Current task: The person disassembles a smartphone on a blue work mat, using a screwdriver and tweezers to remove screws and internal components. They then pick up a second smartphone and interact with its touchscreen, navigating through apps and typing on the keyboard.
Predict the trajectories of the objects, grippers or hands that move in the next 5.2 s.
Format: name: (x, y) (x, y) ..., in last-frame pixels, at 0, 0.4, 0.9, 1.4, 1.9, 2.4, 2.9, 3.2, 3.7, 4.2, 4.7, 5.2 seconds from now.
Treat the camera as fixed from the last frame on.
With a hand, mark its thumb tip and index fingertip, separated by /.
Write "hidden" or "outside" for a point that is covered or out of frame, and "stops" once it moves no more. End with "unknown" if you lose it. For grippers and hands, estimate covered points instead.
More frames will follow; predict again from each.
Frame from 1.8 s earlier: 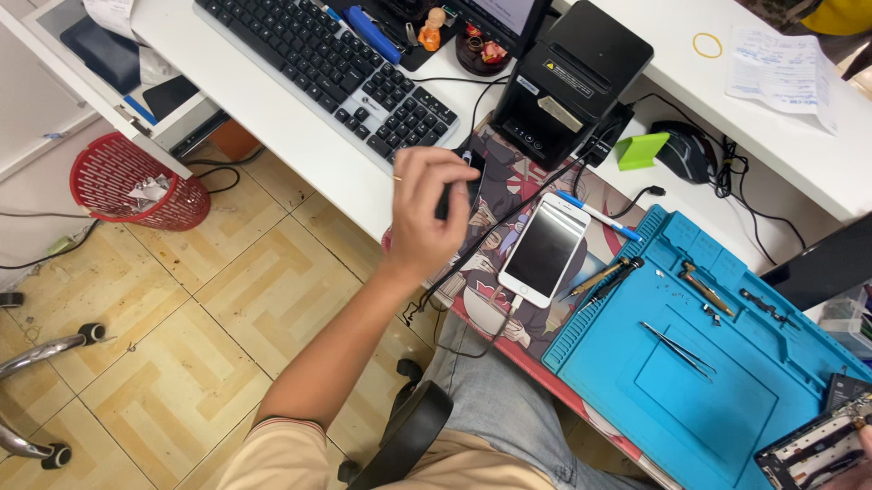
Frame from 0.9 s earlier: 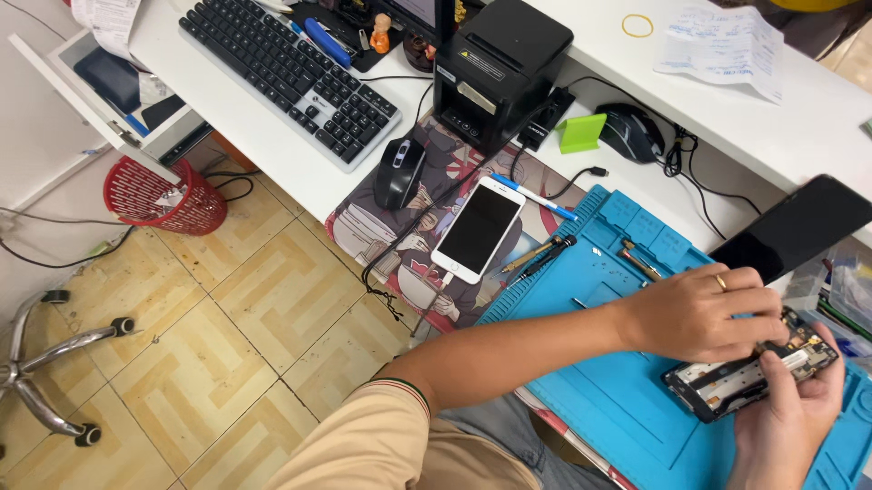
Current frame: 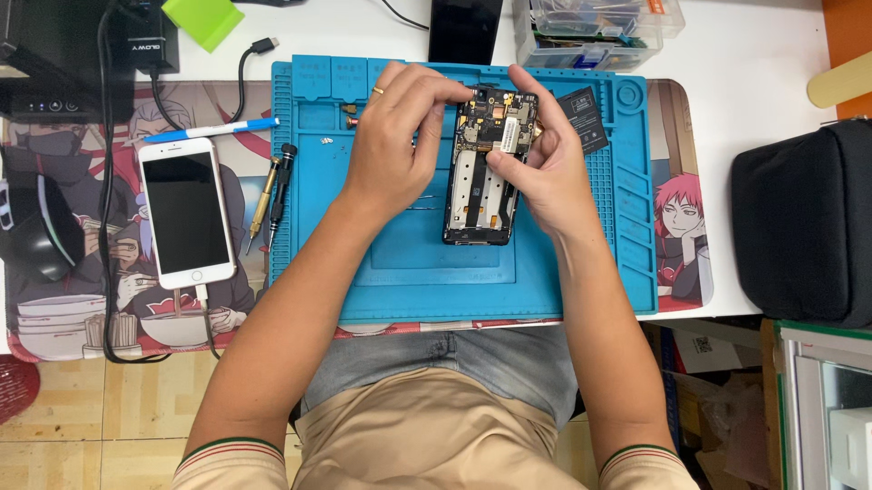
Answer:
disassembled smartphone: (488, 166) (491, 160) (492, 161) (495, 174) (500, 186) (507, 199) (506, 203) (502, 213) (519, 153) (513, 155) stops
curved black tweezers: (422, 203) (422, 203) (422, 203) (422, 203) (422, 203) (422, 203) (422, 203) (422, 203) (422, 203) (417, 135) stops
left hand: (441, 97)/(465, 97) (445, 103)/(467, 94) (450, 113)/(461, 92) (449, 137)/(453, 131) (450, 174)/(457, 156) (453, 193)/(452, 178) (452, 198)/(454, 183) (448, 211)/(443, 201) (431, 191)/(418, 171) (425, 144)/(424, 138) (435, 135)/(433, 128) (429, 132)/(428, 134)
right hand: (485, 150)/(511, 69) (486, 145)/(521, 67) (485, 146)/(520, 68) (489, 156)/(513, 72) (483, 171)/(496, 85) (483, 187)/(481, 105) (481, 192)/(477, 111) (480, 202)/(468, 125) (514, 139)/(539, 67) (506, 137)/(543, 54) (499, 141)/(532, 60) (500, 141)/(536, 58)

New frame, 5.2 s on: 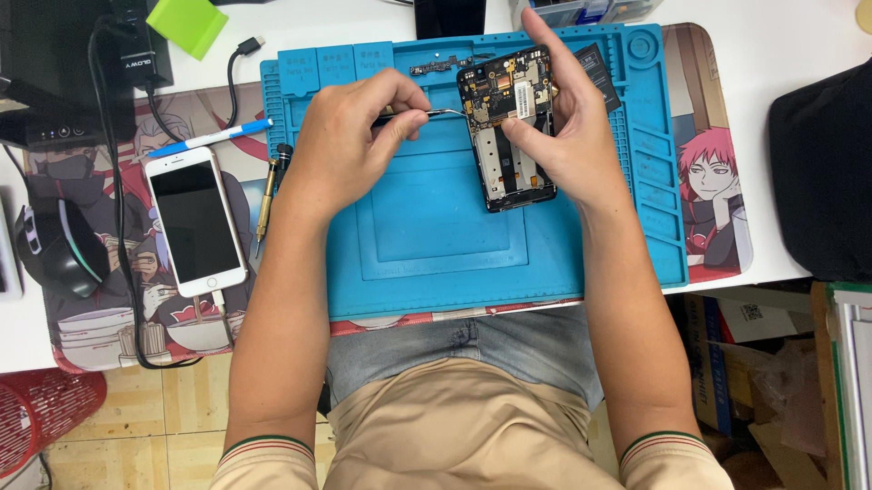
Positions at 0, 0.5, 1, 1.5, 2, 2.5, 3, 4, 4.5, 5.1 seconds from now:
disassembled smartphone: (508, 128) (492, 177) (492, 184) (493, 189) (494, 189) (497, 194) (491, 191) (492, 190) (491, 193) (498, 191)
curved black tweezers: (416, 116) (411, 116) (409, 125) (411, 134) (410, 134) (414, 139) (409, 130) (409, 129) (409, 130) (417, 118)
left hand: (422, 112)/(420, 114) (428, 115)/(437, 110) (440, 134)/(443, 116) (436, 136)/(437, 129) (439, 138)/(440, 132) (439, 143)/(440, 137) (438, 129)/(433, 132) (437, 127)/(432, 130) (441, 130)/(436, 134) (426, 113)/(429, 121)
right hand: (497, 113)/(528, 17) (471, 176)/(455, 105) (475, 187)/(454, 117) (474, 188)/(454, 119) (474, 189)/(453, 121) (476, 195)/(451, 128) (475, 193)/(448, 123) (473, 192)/(448, 123) (475, 196)/(449, 128) (484, 129)/(462, 139)

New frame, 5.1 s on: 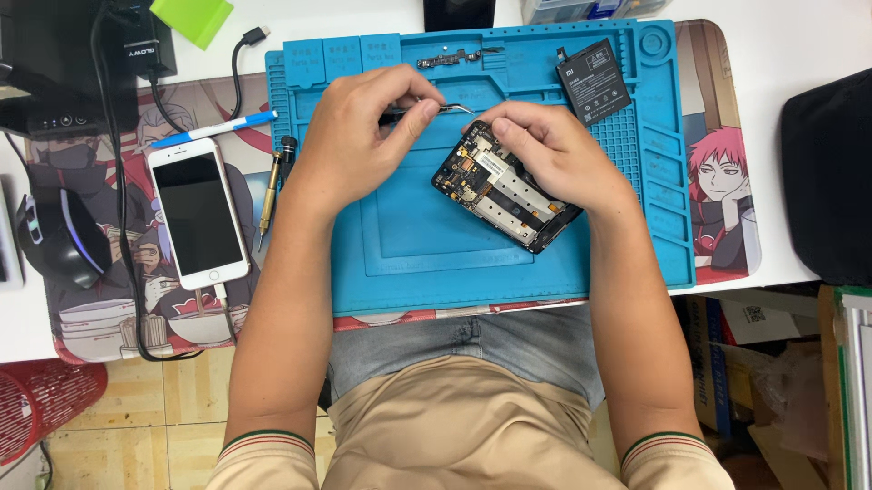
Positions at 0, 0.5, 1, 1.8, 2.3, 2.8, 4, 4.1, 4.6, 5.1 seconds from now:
disassembled smartphone: (505, 186) (508, 182) (506, 185) (472, 157) (471, 167) (503, 182) (478, 205) stops
curved black tweezers: (425, 110) (426, 113) (425, 115) (483, 150) (486, 150) (359, 38) (230, 111) stops
black touchscreen smartphone: (459, 14) (459, 14) (459, 14) (459, 14) (459, 14) (459, 14) outside outside (489, 32) (447, 29)
left hand: (434, 105)/(437, 114) (443, 110)/(444, 113) (442, 107)/(440, 115) (493, 139)/(487, 138) (481, 151)/(478, 144) (360, 48)/(362, 40) outside outside outside (385, 24)/outside
right hand: (493, 123)/(469, 133) (499, 112)/(488, 138) (497, 112)/(488, 140) (507, 91)/(506, 112) (502, 95)/(502, 117) (506, 104)/(483, 121) (516, 84)/(486, 72) (518, 81)/(494, 59) (458, 142)/(476, 5) (453, 129)/(448, 14)

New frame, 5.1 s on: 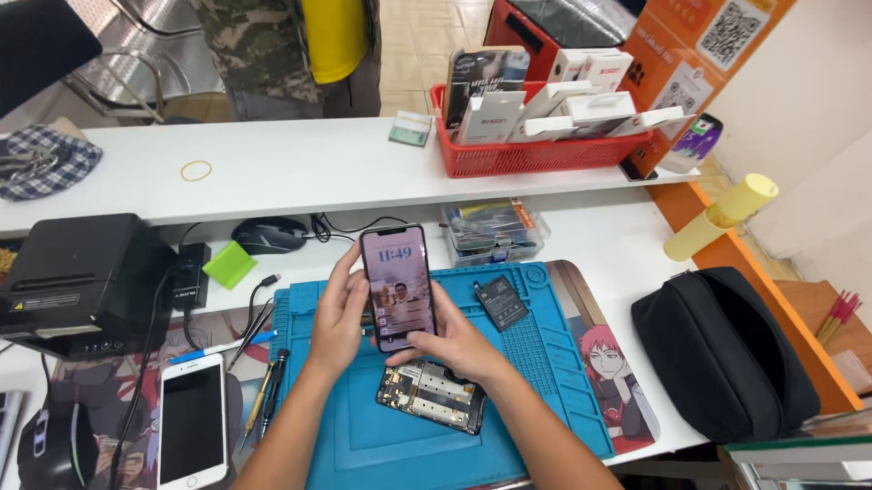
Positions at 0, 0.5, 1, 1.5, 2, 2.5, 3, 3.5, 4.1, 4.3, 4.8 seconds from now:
black touchscreen smartphone: (399, 289) (402, 287) (404, 285) (401, 286) (385, 300) (396, 292) (398, 293) (398, 295) (385, 303) (388, 300) (403, 289)
left hand: (363, 285)/(364, 244) (362, 287)/(362, 248) (367, 287)/(363, 248) (361, 286)/(359, 247) (341, 281)/(343, 274) (347, 284)/(356, 263) (357, 284)/(364, 257) (360, 287)/(363, 265) (340, 283)/(350, 286) (340, 284)/(358, 275) (366, 289)/(370, 256)
right hand: (406, 342)/(400, 277) (400, 348)/(407, 288) (405, 334)/(407, 287) (399, 348)/(405, 286) (393, 367)/(393, 296) (404, 326)/(398, 291) (405, 325)/(401, 295) (403, 323)/(400, 297) (406, 325)/(392, 297) (410, 320)/(396, 290) (411, 323)/(404, 286)

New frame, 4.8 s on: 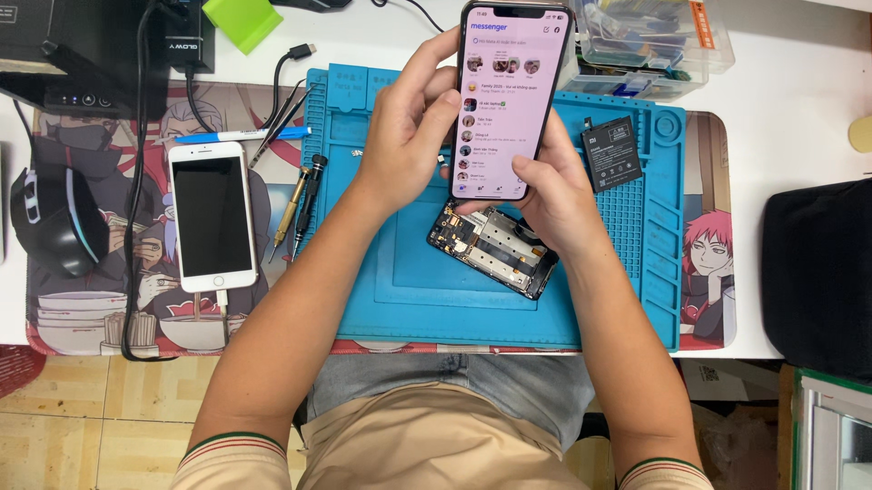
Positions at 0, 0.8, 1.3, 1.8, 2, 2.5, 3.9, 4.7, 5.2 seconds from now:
black touchscreen smartphone: (507, 102) (527, 90) (515, 95) (524, 93) (523, 93) (523, 94) (519, 107) stops
left hand: (457, 90)/(471, 32) (475, 105)/(500, 62) (484, 105)/(482, 90) (470, 99)/(492, 56) (471, 99)/(488, 50) (470, 107)/(489, 46) (485, 143)/(487, 47) (486, 148)/(487, 44) (479, 150)/(489, 41)
right hand: (509, 157)/(505, 98) (533, 141)/(529, 83) (507, 164)/(518, 93) (531, 147)/(524, 85) (522, 153)/(525, 85) (505, 169)/(529, 88) (508, 171)/(534, 89) (517, 177)/(531, 91) (515, 177)/(528, 98)

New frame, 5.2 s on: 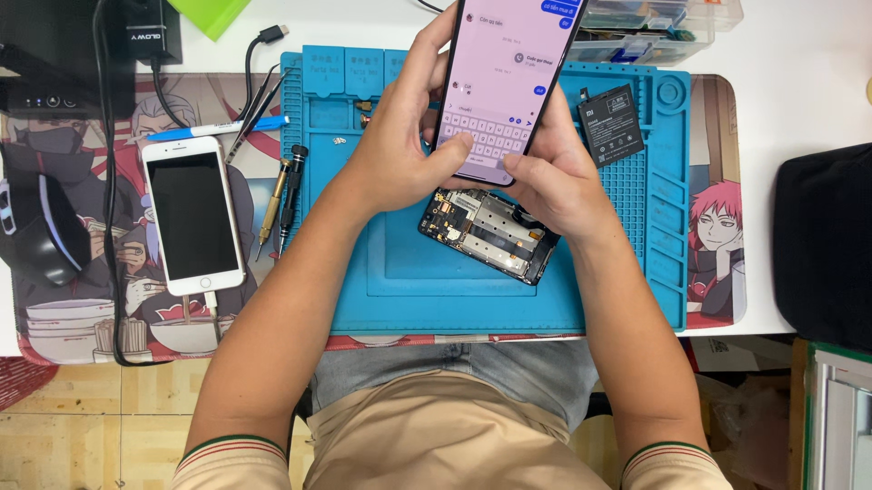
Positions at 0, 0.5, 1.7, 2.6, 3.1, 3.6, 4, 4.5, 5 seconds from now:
left hand: (463, 131)/(466, 8) (470, 129)/(463, 23) (483, 137)/(467, 30) (485, 124)/(466, 9) (474, 119)/(463, 9) (480, 119)/(468, 14) (487, 140)/(468, 6) (485, 118)/(465, 10) (470, 128)/(466, 6)
right hand: (505, 158)/(516, 70) (504, 159)/(518, 66) (492, 158)/(522, 66) (502, 136)/(519, 61) (503, 157)/(510, 74) (496, 149)/(519, 64) (494, 145)/(521, 61) (494, 141)/(521, 58) (494, 154)/(515, 64)

